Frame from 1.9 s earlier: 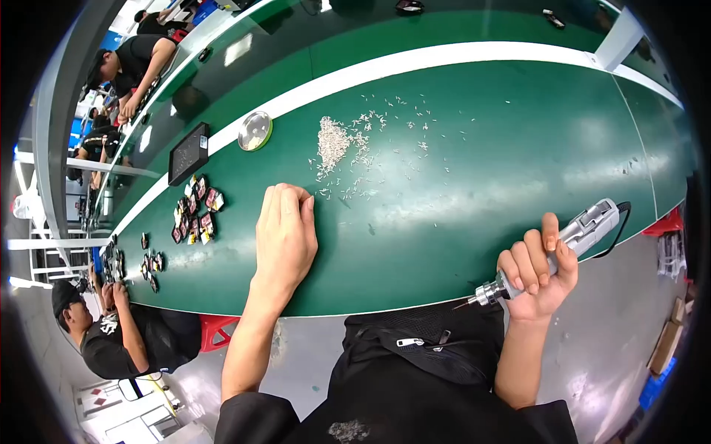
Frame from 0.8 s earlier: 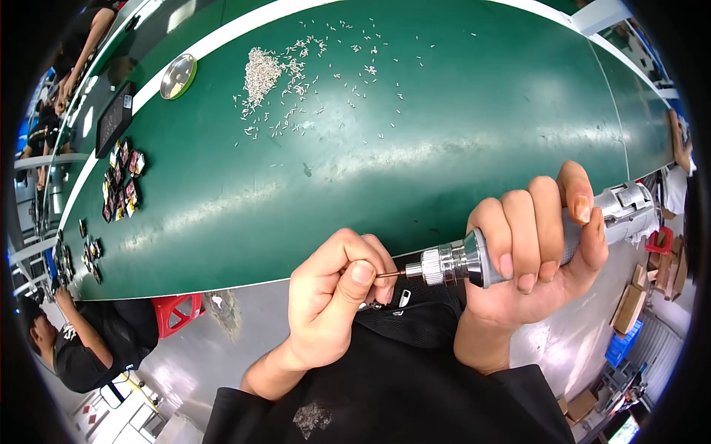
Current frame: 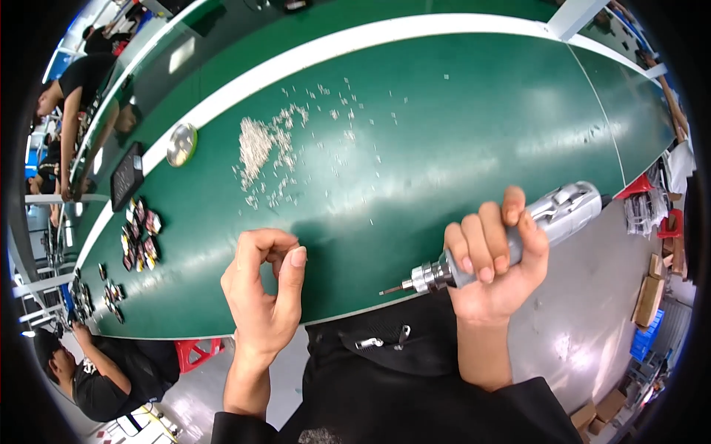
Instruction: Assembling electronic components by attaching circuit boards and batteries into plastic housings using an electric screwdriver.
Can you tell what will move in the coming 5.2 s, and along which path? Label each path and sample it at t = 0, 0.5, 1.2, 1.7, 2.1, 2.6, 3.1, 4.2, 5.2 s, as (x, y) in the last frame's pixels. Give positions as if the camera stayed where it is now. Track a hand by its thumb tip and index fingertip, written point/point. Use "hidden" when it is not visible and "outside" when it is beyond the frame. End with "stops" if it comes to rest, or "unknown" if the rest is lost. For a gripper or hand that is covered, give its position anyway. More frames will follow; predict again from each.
silver electric screwdriver: (509, 243) (499, 227) (506, 221) (481, 273) (440, 308) (443, 305) (497, 268) (450, 283) (488, 229)
black housing with red circuit board and battery: (294, 3) outside (350, 137) (338, 282) (370, 284) (378, 276) (378, 282) (366, 289) hidden
small silver screw: (382, 293) (378, 286) (391, 285) (364, 337) (337, 370) (359, 334) (386, 285) hidden hidden
left hand: (293, 244)/(289, 246) (294, 22)/(270, 3) (299, 189)/(326, 137) (340, 282)/(347, 262) (358, 293)/(365, 266) (370, 305)/(369, 277) (365, 306)/(370, 276) (368, 303)/(372, 278) (198, 249)/(182, 228)
right hand: (528, 211)/(519, 218) (491, 217)/(485, 220) (503, 214)/(489, 220) (497, 251)/(485, 260) (421, 307)/(415, 309) (407, 312)/(404, 308) (552, 251)/(520, 260) (419, 341)/(430, 311) (498, 220)/(489, 226)

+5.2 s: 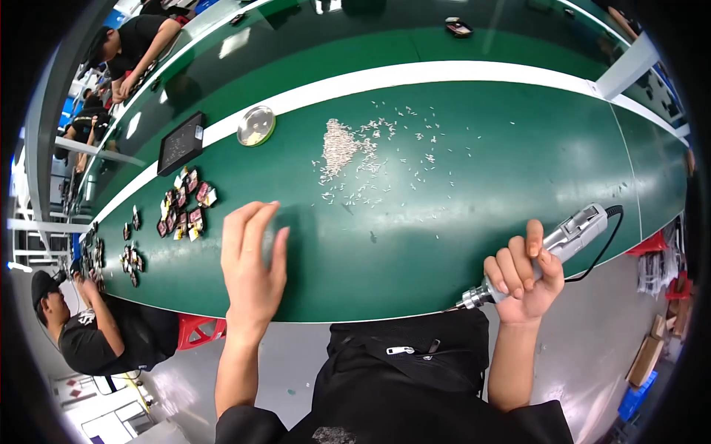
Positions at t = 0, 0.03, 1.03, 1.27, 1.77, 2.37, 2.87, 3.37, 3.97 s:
silver electric screwdriver: (539, 259) (541, 260) (550, 269) (553, 277) (566, 302) (563, 313) (559, 276) (547, 265) (549, 273)
black housing with red circuit board and battery: (458, 28) (458, 28) (458, 28) (458, 28) (458, 28) (458, 28) (458, 28) (410, 30) (421, 55)
small silver screw: hidden hidden hidden hidden (442, 313) (448, 311) (454, 294) (447, 294) (453, 305)
left hand: (267, 225)/(259, 199) (291, 223)/(286, 198) (321, 233)/(321, 232) (384, 274)/(388, 286) (434, 306)/(448, 315) (443, 302)/(444, 306) (372, 215)/(369, 220) (409, 48)/(389, 31) (403, 76)/(406, 50)
right hand: (547, 253)/(540, 256) (549, 253)/(540, 257) (551, 262)/(542, 266) (567, 267)/(559, 267) (611, 287)/(599, 286) (596, 312)/(585, 306) (579, 259)/(571, 260) (541, 259)/(536, 259) (541, 271)/(536, 268)

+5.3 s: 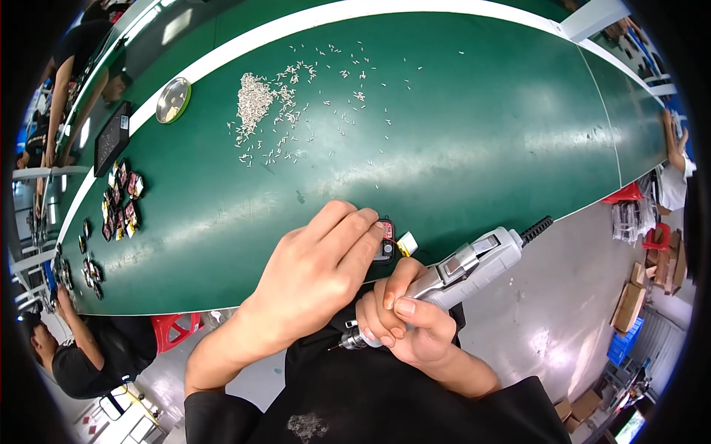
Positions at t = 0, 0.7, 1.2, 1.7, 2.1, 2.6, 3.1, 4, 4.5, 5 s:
silver electric screwdriver: (435, 289) (534, 267) (495, 208) (488, 215) (494, 234) (560, 232) (539, 216) (520, 207) (522, 208) (530, 207)
black housing with red circuit board and battery: (384, 241) (392, 247) (388, 247) (389, 249) (387, 253) (225, 274) (96, 218) stops
left hand: (365, 249)/(374, 231) (359, 277)/(374, 243) (359, 275)/(375, 244) (361, 276)/(375, 243) (355, 277)/(374, 240) (228, 293)/(216, 265) (143, 235)/(110, 216) (223, 138)/(222, 122) (227, 135)/(225, 129) (220, 143)/(217, 138)
right hand: (405, 301)/(397, 301) (549, 287)/(527, 278) (538, 184)/(509, 197) (491, 224)/(484, 221) (446, 286)/(464, 260) (562, 294)/(565, 270) (544, 242)/(537, 239) (533, 192)/(522, 202) stops

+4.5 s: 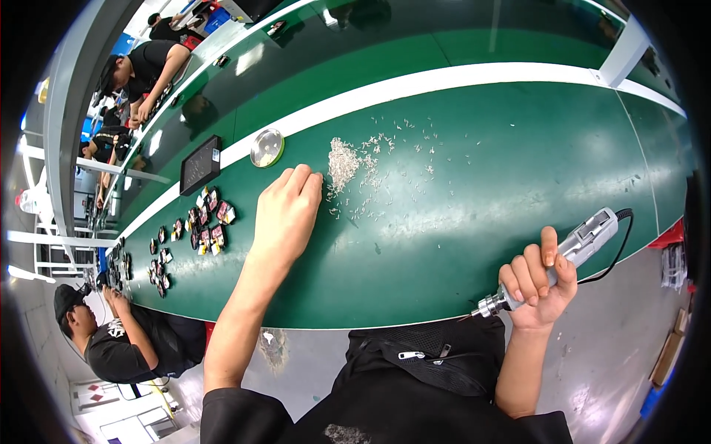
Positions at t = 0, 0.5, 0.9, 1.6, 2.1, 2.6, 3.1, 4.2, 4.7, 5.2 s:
silver electric screwdriver: (552, 265) (559, 264) (559, 265) (559, 302) (560, 302) (558, 301) (560, 296) (562, 253) (594, 238) (552, 243)
small silver screw: hidden hidden hidden (442, 311) (442, 316) (445, 319) (458, 308) hidden hidden (462, 284)
left hand: (317, 186)/(316, 182) (312, 193)/(310, 189) (368, 270)/(370, 268) (433, 309)/(440, 306) (435, 311)/(446, 315) (438, 312)/(445, 321) (450, 302)/(446, 307) (479, 386)/(419, 347) unknown
right hand: (561, 255)/(552, 261) (562, 253)/(554, 259) (558, 253)/(550, 260) (612, 278)/(597, 284) (612, 286)/(598, 284) (613, 292)/(599, 287) (604, 284)/(591, 280) (577, 224)/(569, 230) (567, 235)/(543, 215) (548, 222)/(543, 214)

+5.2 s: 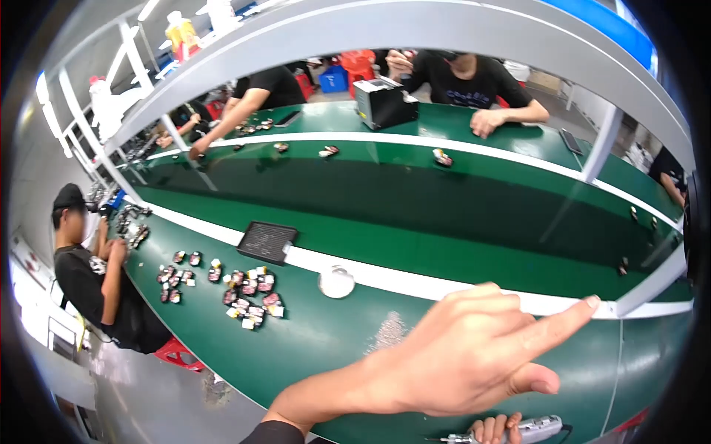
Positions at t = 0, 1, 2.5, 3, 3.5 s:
left hand: (542, 394)/(578, 298) (514, 385)/(495, 409) (513, 366)/(487, 374) (516, 366)/(483, 372) (516, 362)/(494, 363)
right hand: (510, 418)/(508, 413) (518, 427)/(512, 427) stops

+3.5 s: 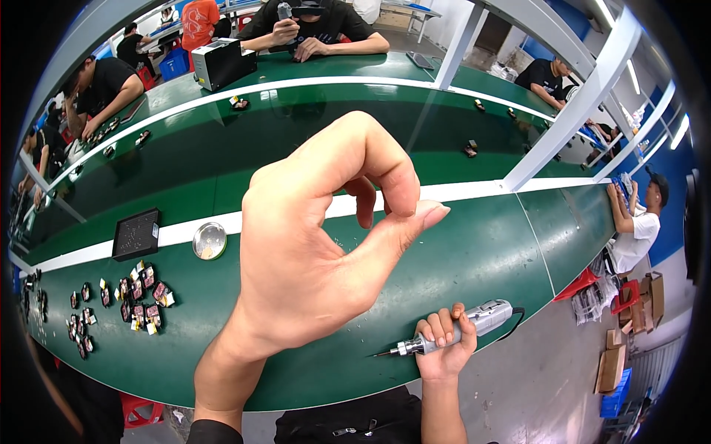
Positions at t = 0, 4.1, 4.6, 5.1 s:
left hand: (415, 213)/(385, 207) (414, 216)/(404, 207) (432, 187)/(425, 175) (440, 200)/(418, 181)

